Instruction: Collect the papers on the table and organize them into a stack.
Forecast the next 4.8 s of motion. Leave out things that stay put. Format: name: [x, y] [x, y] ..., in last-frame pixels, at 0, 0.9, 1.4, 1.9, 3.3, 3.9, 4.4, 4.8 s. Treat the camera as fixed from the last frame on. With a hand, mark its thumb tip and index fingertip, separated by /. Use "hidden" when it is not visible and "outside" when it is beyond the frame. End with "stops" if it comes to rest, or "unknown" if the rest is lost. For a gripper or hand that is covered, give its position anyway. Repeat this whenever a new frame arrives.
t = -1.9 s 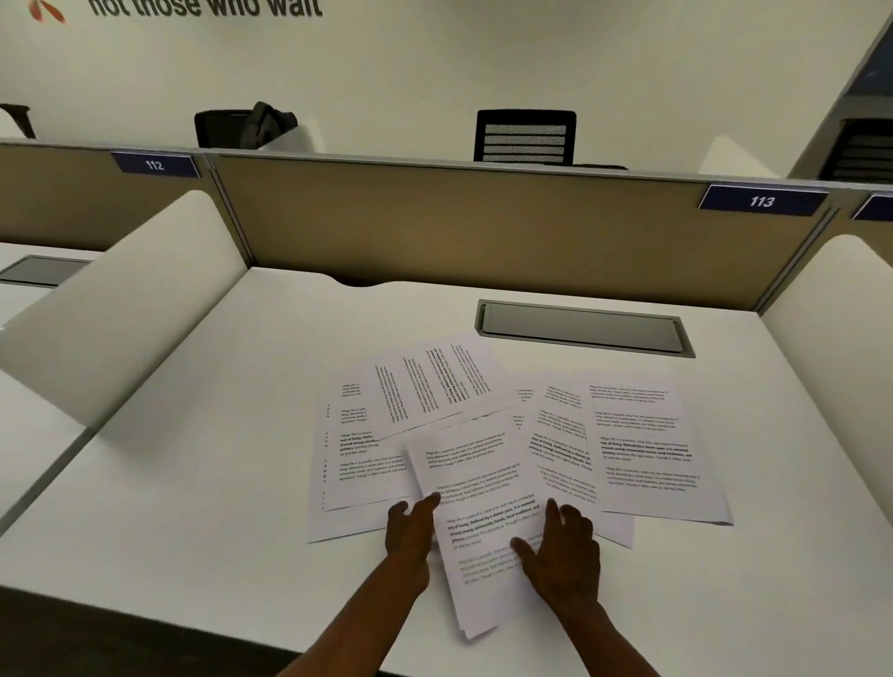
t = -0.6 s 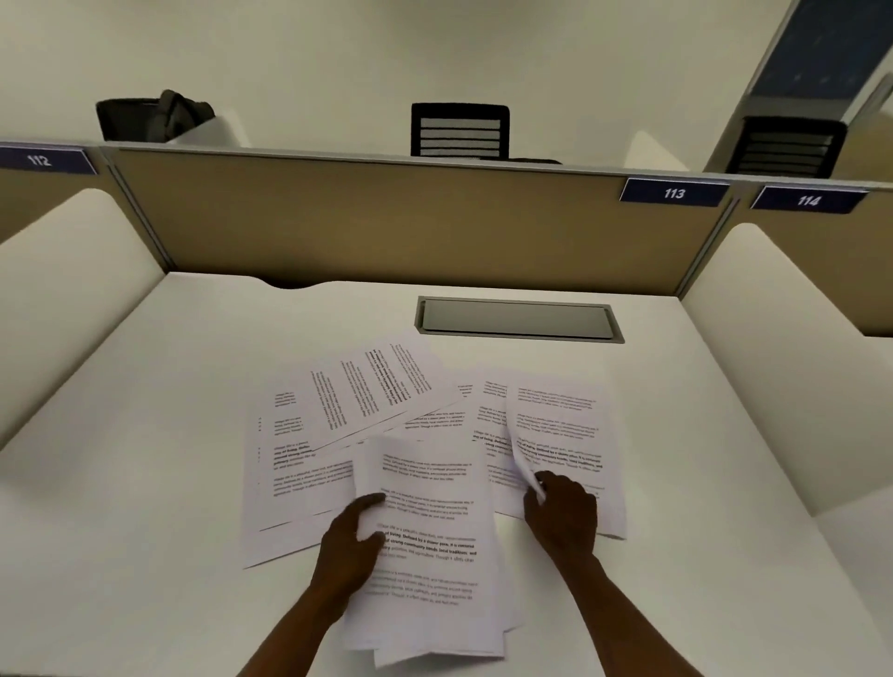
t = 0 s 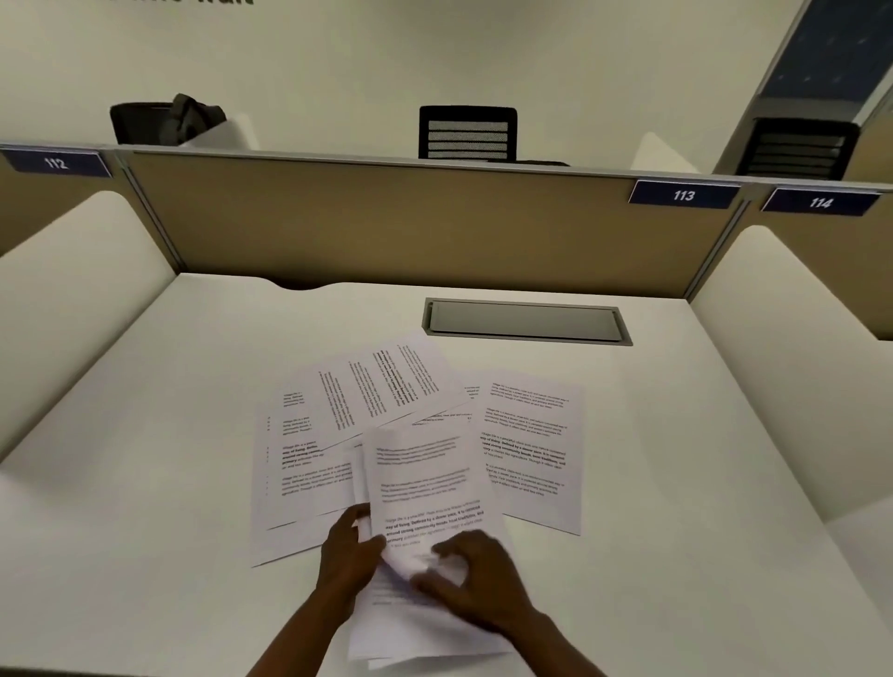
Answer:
stack of printed papers: [426, 572] [404, 567] [419, 576] [438, 533] [480, 517] [482, 520] [488, 539] [486, 536]
printed paper sheet: [430, 503] [399, 529] hidden hidden hidden hidden hidden hidden
printed paper sheet: [527, 449] [541, 450] [422, 517] hidden hidden hidden hidden hidden
printed paper sheet: [380, 388] [380, 388] [380, 388] [380, 388] [387, 384] [390, 391] [450, 494] [452, 505]
left hand: [383, 543]/[380, 511] [339, 540]/[339, 493] [374, 498]/[387, 505] [399, 525]/[376, 477] [388, 436]/[388, 406] [385, 410]/[392, 399] [406, 465]/[415, 453] [393, 473]/[410, 467]
right hand: [416, 579]/[435, 553] [532, 505]/[550, 490] [438, 599]/[444, 554] [485, 516]/[502, 514] [519, 539]/[538, 513] [520, 539]/[531, 512] [511, 533]/[527, 505] [546, 513]/[529, 511]

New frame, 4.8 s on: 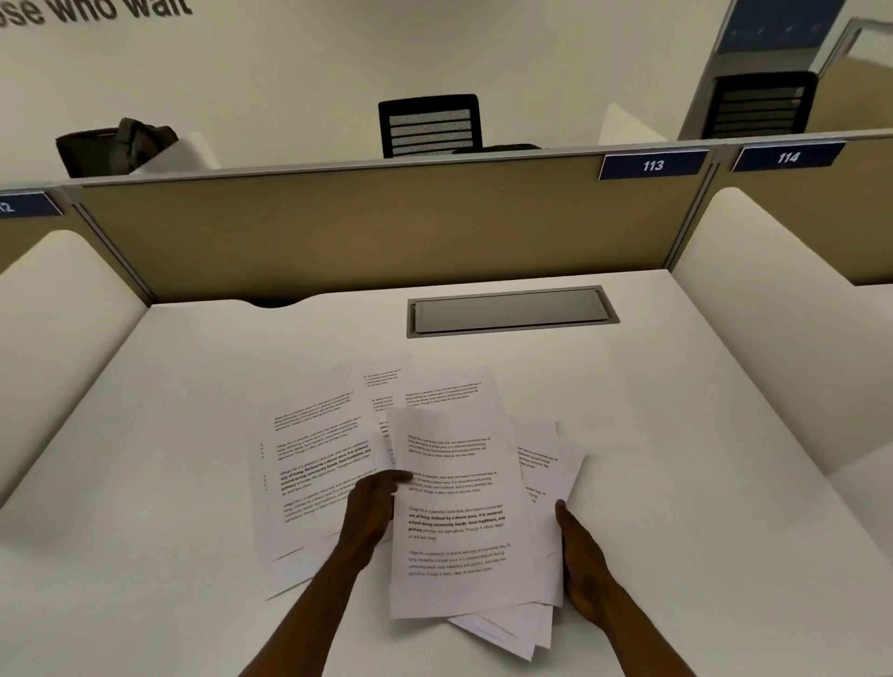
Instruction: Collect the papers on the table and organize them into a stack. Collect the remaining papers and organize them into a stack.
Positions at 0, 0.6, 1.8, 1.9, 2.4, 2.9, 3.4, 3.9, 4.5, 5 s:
stack of printed papers: [495, 537] [493, 531] [561, 531] [560, 532] [560, 529] [569, 525] [558, 516] [534, 479] stops
stack of printed papers: [321, 472] [321, 472] [321, 472] [321, 472] [321, 472] [321, 472] [321, 472] [321, 472] [284, 482] [242, 514]
printed paper sheet: [458, 511] [489, 532] [554, 531] [553, 533] [551, 535] hidden hidden hidden hidden hidden
printed paper sheet: [449, 394] [449, 394] [438, 427] [436, 427] [479, 410] [559, 497] [562, 490] [548, 468] stops
left hand: [395, 486]/[411, 478] [446, 497]/[425, 461] [428, 489]/[384, 441] [435, 478]/[398, 444] [472, 436]/[463, 414] [524, 564]/[485, 487] [438, 524]/[409, 487] [315, 529]/[272, 523] [294, 501]/[257, 510] [221, 570]/[208, 547]
right hand: [553, 506]/[535, 505] [533, 532]/[549, 504] [605, 535]/[616, 505] [605, 534]/[616, 504] [600, 526]/[615, 502] [623, 503]/[618, 499] [598, 522]/[637, 494] [420, 507]/[442, 464] [356, 550]/[371, 536] [369, 500]/[388, 451]

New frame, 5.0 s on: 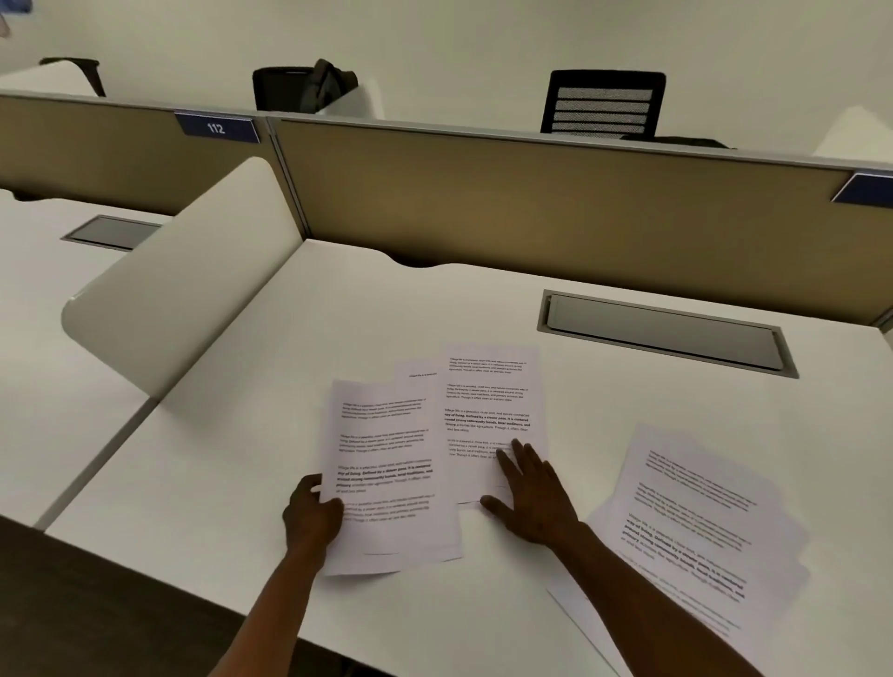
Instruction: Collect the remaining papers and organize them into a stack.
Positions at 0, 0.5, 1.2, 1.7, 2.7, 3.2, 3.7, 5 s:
stack of printed papers: [388, 475] [350, 482] [352, 484] [312, 485] [326, 479] [318, 476] [290, 483] [298, 490]
printed paper sheet: [491, 419] [492, 429] [373, 474] [325, 477] [348, 473] hidden hidden hidden
printed paper sheet: hidden [419, 430] [419, 430] [428, 433] [361, 421] [232, 478] [221, 487] [211, 497]
printed paper sheet: hidden hidden hidden hidden [493, 447] [493, 447] [451, 439] [396, 445]
left hand: [336, 505]/[327, 479] [308, 510]/[280, 463] [324, 503]/[331, 499] [267, 517]/[245, 487] [287, 511]/[298, 484] [289, 511]/[294, 493] [259, 499]/[233, 469] [272, 506]/[258, 467]
right hand: [486, 492]/[504, 445] [506, 503]/[509, 503] [390, 546]/[389, 547] [444, 510]/[444, 464] [414, 488]/[403, 467] [338, 537]/[352, 498] [431, 509]/[442, 457] [391, 502]/[390, 477]

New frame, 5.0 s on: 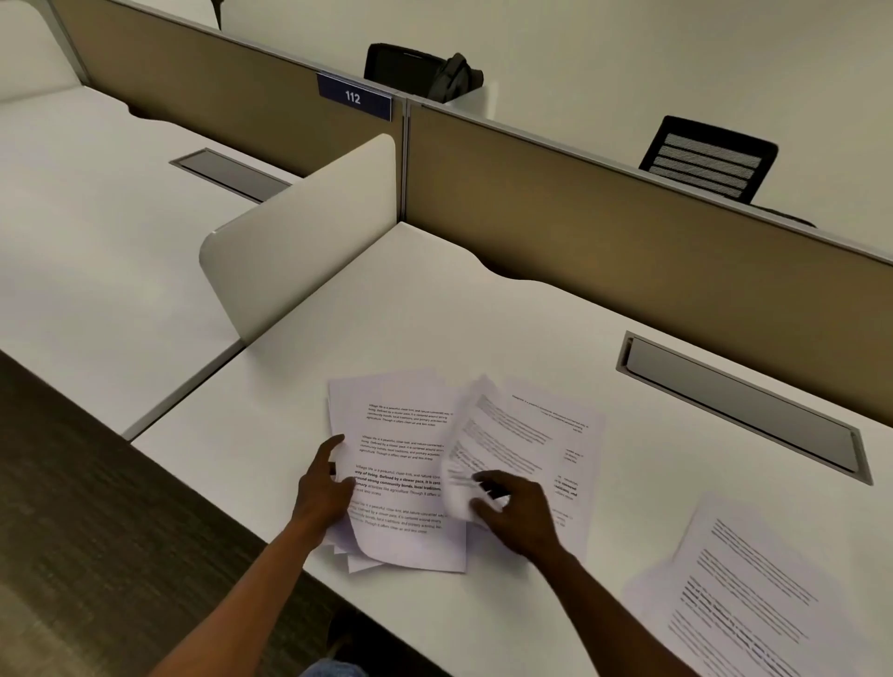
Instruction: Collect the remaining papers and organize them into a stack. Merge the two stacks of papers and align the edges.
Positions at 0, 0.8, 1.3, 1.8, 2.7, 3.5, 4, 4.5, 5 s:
stack of printed papers: [746, 600] [746, 600] [746, 600] [746, 600] [746, 600] [734, 661] [725, 660] [724, 647] [720, 661]
stack of printed papers: [396, 472] [398, 469] [398, 467] [426, 479] [592, 534] hidden hidden hidden hidden
printed paper sheet: [498, 454] [401, 466] [397, 467] hidden hidden hidden hidden hidden hidden
printed paper sheet: [569, 468] [569, 468] [555, 484] [431, 486] hidden hidden hidden hidden hidden
left hand: [356, 477]/[347, 436] [352, 483]/[335, 444] [342, 487]/[349, 443] [396, 467]/[374, 447] [554, 502]/[559, 472] [728, 608]/[686, 553] [721, 597]/[673, 546] [700, 600]/[672, 545] [684, 608]/[671, 547]
right hand: [473, 505]/[474, 480] [503, 549]/[521, 492] [530, 521]/[541, 495] [436, 553]/[436, 524] [641, 575]/[647, 544] outside [816, 674]/outside [789, 663]/[827, 656] [795, 663]/[791, 665]

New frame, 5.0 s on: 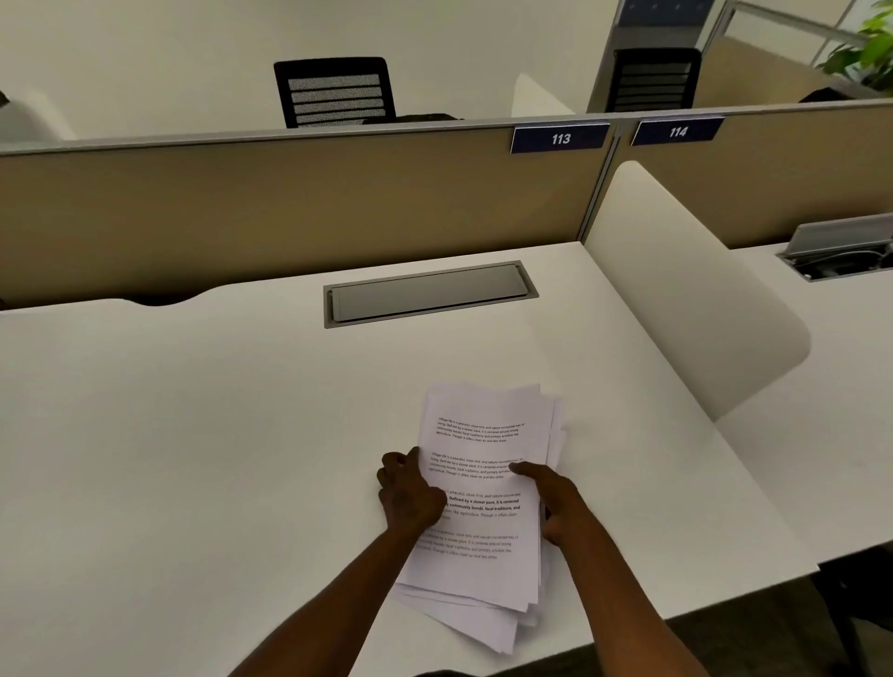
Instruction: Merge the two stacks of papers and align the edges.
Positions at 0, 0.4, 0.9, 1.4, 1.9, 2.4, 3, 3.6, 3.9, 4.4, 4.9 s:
stack of printed papers: [480, 510] [476, 509] [458, 370] [441, 421] [422, 450] [422, 425] [422, 416] [408, 417] [390, 408] [389, 437] [391, 451]
left hand: [437, 494]/[415, 452] [439, 485]/[414, 449] [401, 363]/[401, 341] [389, 433]/[386, 415] [377, 433]/[376, 419] [382, 429]/[379, 413] [387, 443]/[381, 425] [348, 357]/[293, 271] [343, 363]/[331, 367] [310, 432]/[302, 404] [317, 460]/[310, 442]
right hand: [505, 475]/[510, 476] [507, 492]/[528, 448] [507, 394]/[510, 362] [466, 431]/[477, 408] [460, 445]/[469, 425] [450, 441]/[460, 416] [440, 454]/[454, 431] [467, 420]/[451, 415] [453, 415]/[445, 402] [462, 437]/[459, 411] [452, 464]/[461, 437]

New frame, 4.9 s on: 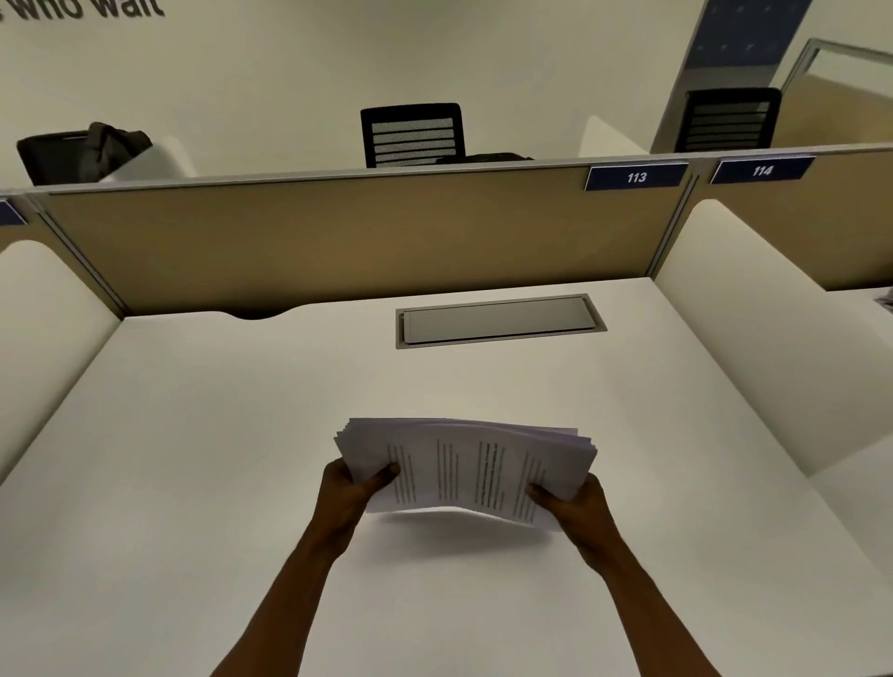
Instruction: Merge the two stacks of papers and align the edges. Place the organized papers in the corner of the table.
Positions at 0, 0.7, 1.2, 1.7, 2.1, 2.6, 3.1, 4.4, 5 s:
stack of printed papers: [466, 470] [466, 461] [480, 452] [429, 432] [435, 432] [436, 441] [444, 438] [425, 436] [427, 469]
left hand: [398, 471]/[388, 454] [395, 469]/[395, 451] [436, 422]/[425, 347] [397, 421]/[393, 409] [405, 435]/[399, 420] [403, 457]/[391, 441] [414, 446]/[397, 430] [351, 397]/[355, 398] [361, 466]/[359, 454]
right hand: [526, 490]/[534, 464] [533, 483]/[536, 469] [517, 421]/[511, 422] [556, 416]/[518, 383] [482, 428]/[482, 413] [473, 451]/[475, 440] [479, 454]/[481, 439] [536, 448]/[519, 416] [487, 472]/[490, 452]

